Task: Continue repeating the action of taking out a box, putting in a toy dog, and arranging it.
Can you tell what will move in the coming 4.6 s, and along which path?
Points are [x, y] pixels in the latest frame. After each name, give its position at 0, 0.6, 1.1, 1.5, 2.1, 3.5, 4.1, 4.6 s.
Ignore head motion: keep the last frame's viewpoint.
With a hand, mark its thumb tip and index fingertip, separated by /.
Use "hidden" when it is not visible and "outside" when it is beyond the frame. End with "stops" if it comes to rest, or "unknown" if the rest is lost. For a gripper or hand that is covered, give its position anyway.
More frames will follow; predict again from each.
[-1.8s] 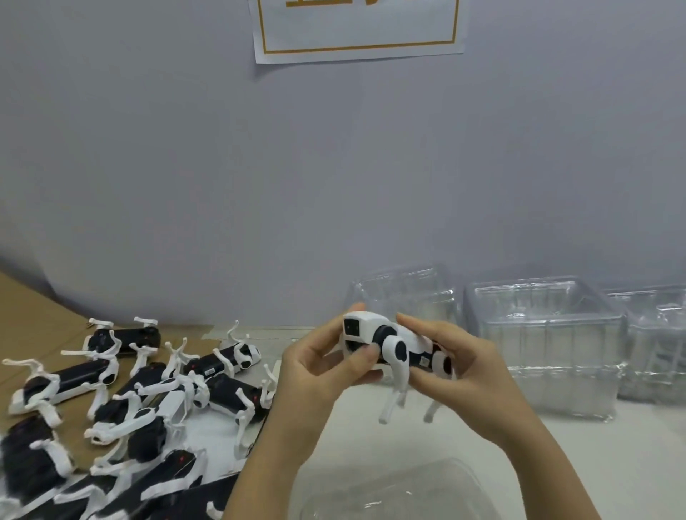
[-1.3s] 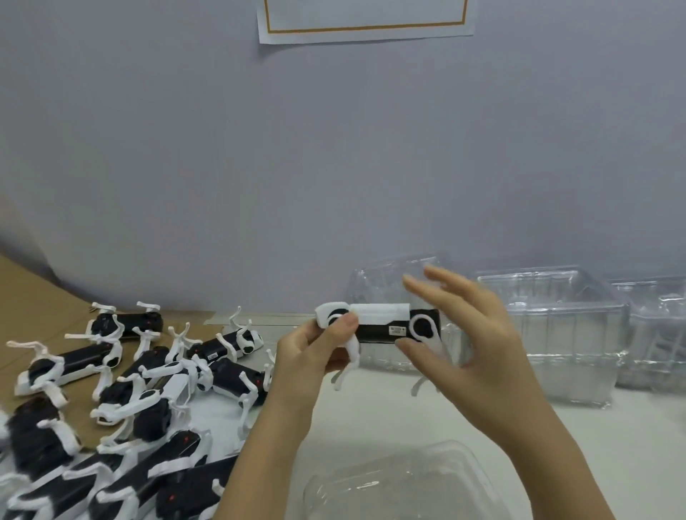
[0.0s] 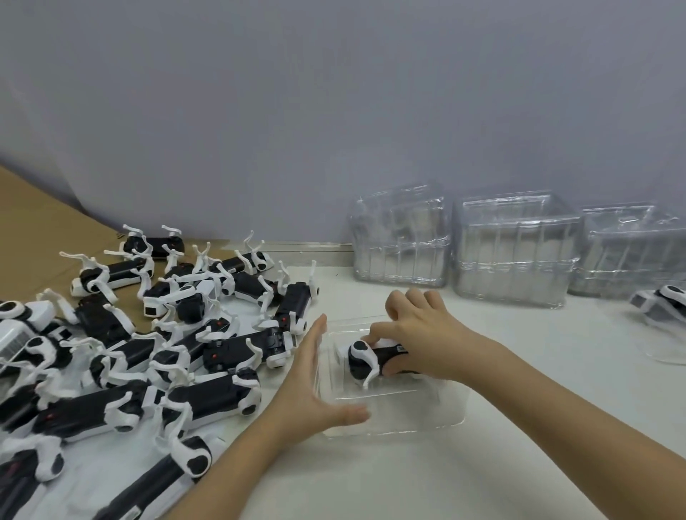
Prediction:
black and white toy robot dog: [388, 359] [385, 301] [400, 278] [403, 271] [412, 248] hidden hidden outside
clear plastic tray: [392, 381] [385, 308] [398, 281] [426, 294] [406, 262] hidden hidden outside
left hand: [373, 417]/[328, 313] [362, 291]/[330, 264] [351, 248]/[352, 228] [416, 297]/[399, 251] [304, 254]/[302, 233] unknown
right hand: [374, 362]/[360, 329] [412, 292]/[434, 264] [426, 285]/[440, 266] [387, 308]/[360, 319] [447, 261]/[487, 232] unknown

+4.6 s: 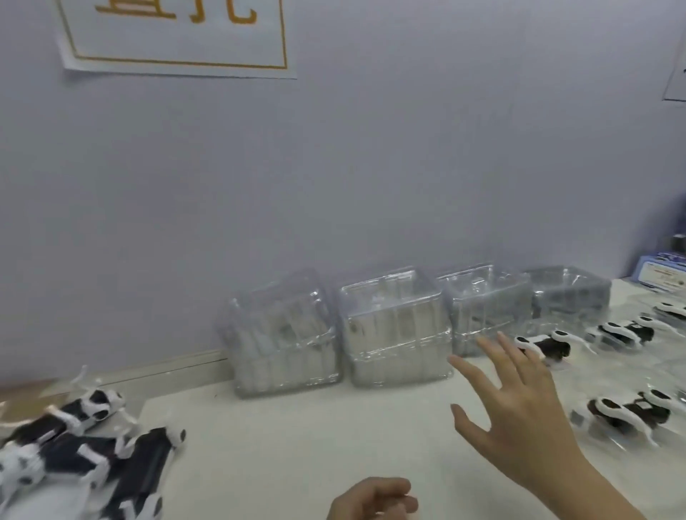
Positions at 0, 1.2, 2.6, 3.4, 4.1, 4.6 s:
stack of clear plastic trays: [279, 316] [230, 374] [23, 364] [233, 309] [230, 372] [230, 372]
clear plastic tray: hidden [245, 385] hidden outside stops
black and white toy robot dog: [145, 469] [145, 469] [145, 469] [144, 467] [144, 466] [253, 378]

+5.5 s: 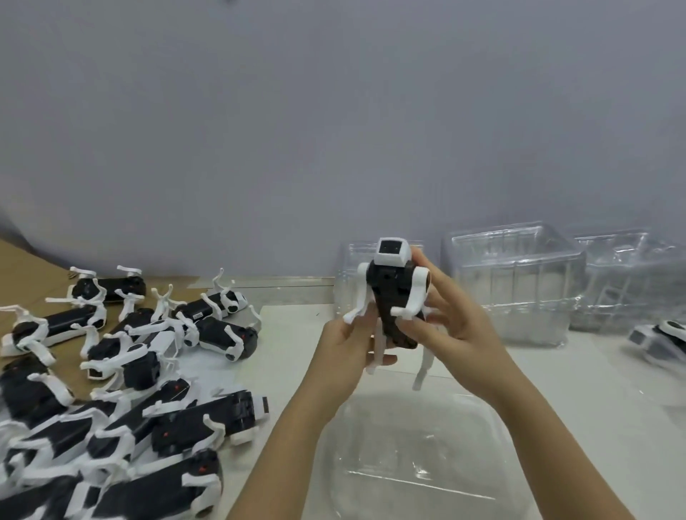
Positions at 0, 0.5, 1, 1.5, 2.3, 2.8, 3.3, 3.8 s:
clear plastic tray: [423, 459] [404, 436] [397, 440] [397, 440] [397, 440] [393, 425] [391, 383] [391, 362]
black and white toy robot dog: [394, 295] [422, 304] [401, 307] [377, 312] [402, 323] [386, 394] [392, 379] [388, 356]
left hand: [378, 294]/[399, 311] [346, 385]/[347, 359] [400, 313]/[383, 264] [353, 299]/[362, 307] [345, 336]/[355, 311] [332, 375]/[339, 339] [358, 352]/[315, 321] [365, 337]/[331, 281]
right hand: [396, 315]/[410, 248] [420, 326]/[426, 283] [401, 326]/[395, 281] [394, 334]/[422, 257] [407, 345]/[409, 288] [390, 390]/[363, 362] [434, 361]/[421, 326] [421, 352]/[441, 307]

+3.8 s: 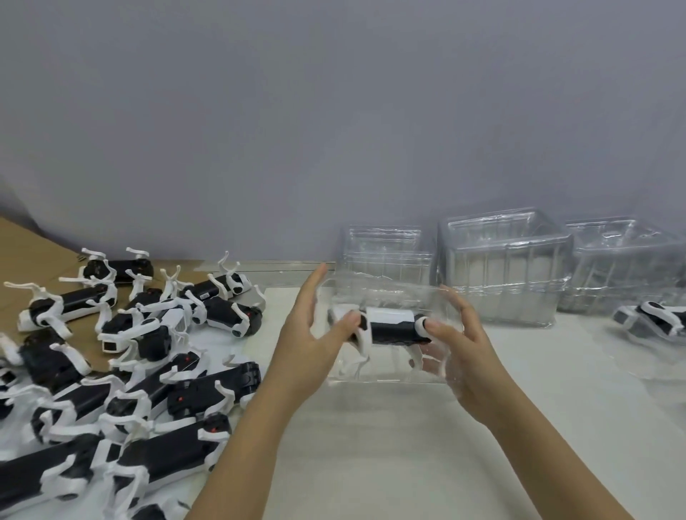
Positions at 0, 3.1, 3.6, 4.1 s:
clear plastic tray: [388, 330] hidden hidden outside
black and white toy robot dog: [386, 327] hidden hidden outside

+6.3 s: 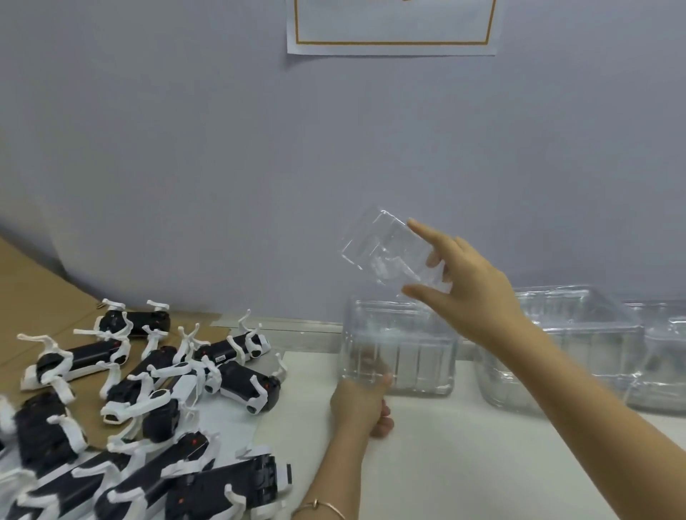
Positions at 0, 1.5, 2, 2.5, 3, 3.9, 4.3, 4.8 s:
clear plastic tray: [394, 255] [433, 490] [433, 490] [433, 490] [433, 490] [433, 490] [433, 490] outside
black and white toy robot dog: [182, 390] hidden hidden [441, 349] [410, 371] [436, 351] [451, 367] [435, 464]

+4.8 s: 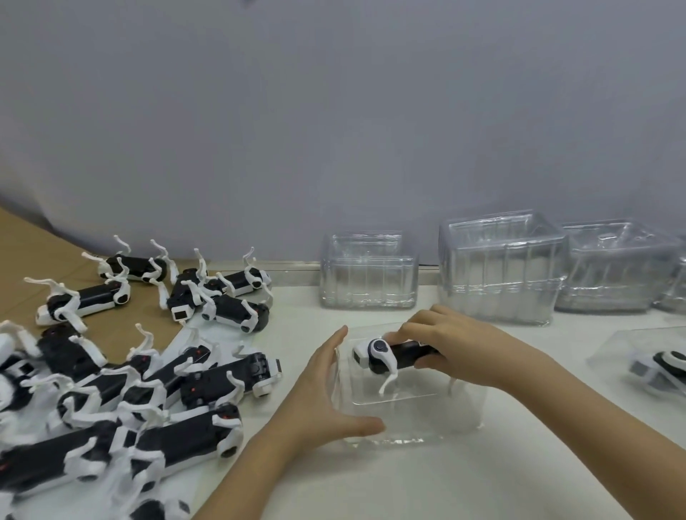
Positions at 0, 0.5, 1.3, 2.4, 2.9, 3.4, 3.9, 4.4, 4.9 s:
clear plastic tray: [409, 386] [404, 380] [394, 324] [393, 301] [394, 301] [401, 291] [425, 304] [548, 377] [682, 367]
black and white toy robot dog: [397, 355] [396, 362] [390, 318] [398, 294] [389, 294] [397, 293] [416, 299] [519, 366] [674, 358]
left hand: [384, 431]/[349, 324] [386, 426]/[343, 322] [376, 308]/[332, 262] [327, 307]/[326, 274] [364, 300]/[323, 246] [370, 322]/[320, 259] [391, 311]/[343, 267] [450, 362]/[446, 342] [516, 382]/[531, 368]
right hand: [406, 355]/[378, 330] [396, 367]/[375, 342] [424, 316]/[433, 288] [430, 308]/[405, 306] [422, 312]/[454, 262] [433, 329]/[491, 277] [451, 305]/[483, 251] [478, 365]/[486, 327] [590, 391]/[603, 367]

